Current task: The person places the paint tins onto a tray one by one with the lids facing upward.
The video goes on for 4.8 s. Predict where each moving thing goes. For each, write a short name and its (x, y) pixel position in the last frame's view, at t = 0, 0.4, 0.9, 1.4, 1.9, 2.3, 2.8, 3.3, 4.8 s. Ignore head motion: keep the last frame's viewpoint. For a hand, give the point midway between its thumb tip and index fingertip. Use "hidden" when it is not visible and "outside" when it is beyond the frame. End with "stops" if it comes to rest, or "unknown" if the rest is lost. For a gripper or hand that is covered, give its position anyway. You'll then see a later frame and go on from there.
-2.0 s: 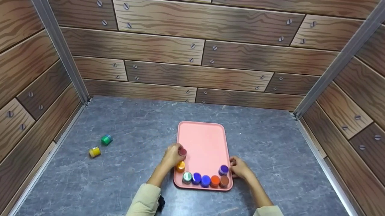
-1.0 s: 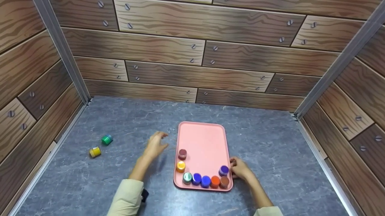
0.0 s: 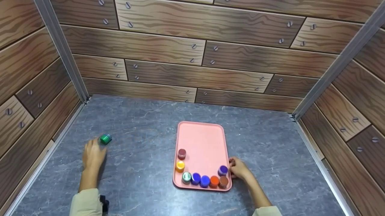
yellow paint tin: (95, 151) (96, 150) (96, 152) (99, 153) (101, 153) (97, 153) (101, 152) (103, 152) (129, 150)
left hand: (111, 145) (106, 151) (105, 153) (108, 154) (111, 155) (102, 155) (108, 157) (110, 155) (138, 151)

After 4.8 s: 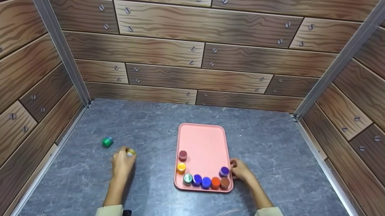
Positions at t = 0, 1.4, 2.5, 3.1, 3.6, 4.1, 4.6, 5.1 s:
yellow paint tin: (131, 152) (167, 155) (194, 158) (196, 163) stops
left hand: (139, 153) (176, 155) (200, 160) (201, 164) (201, 166) (198, 162) (174, 145) (136, 135)

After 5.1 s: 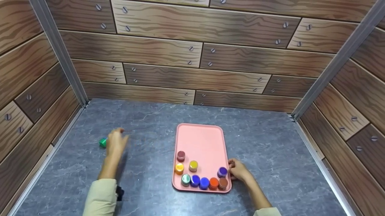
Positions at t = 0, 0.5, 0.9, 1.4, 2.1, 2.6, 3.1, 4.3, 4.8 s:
green paint tin: (103, 143) (108, 141) (109, 141) (112, 143) (124, 141) (144, 140) (160, 141) (179, 140) hidden
left hand: (133, 135) (116, 139) (117, 142) (120, 145) (131, 143) (151, 142) (167, 142) (187, 141) unknown

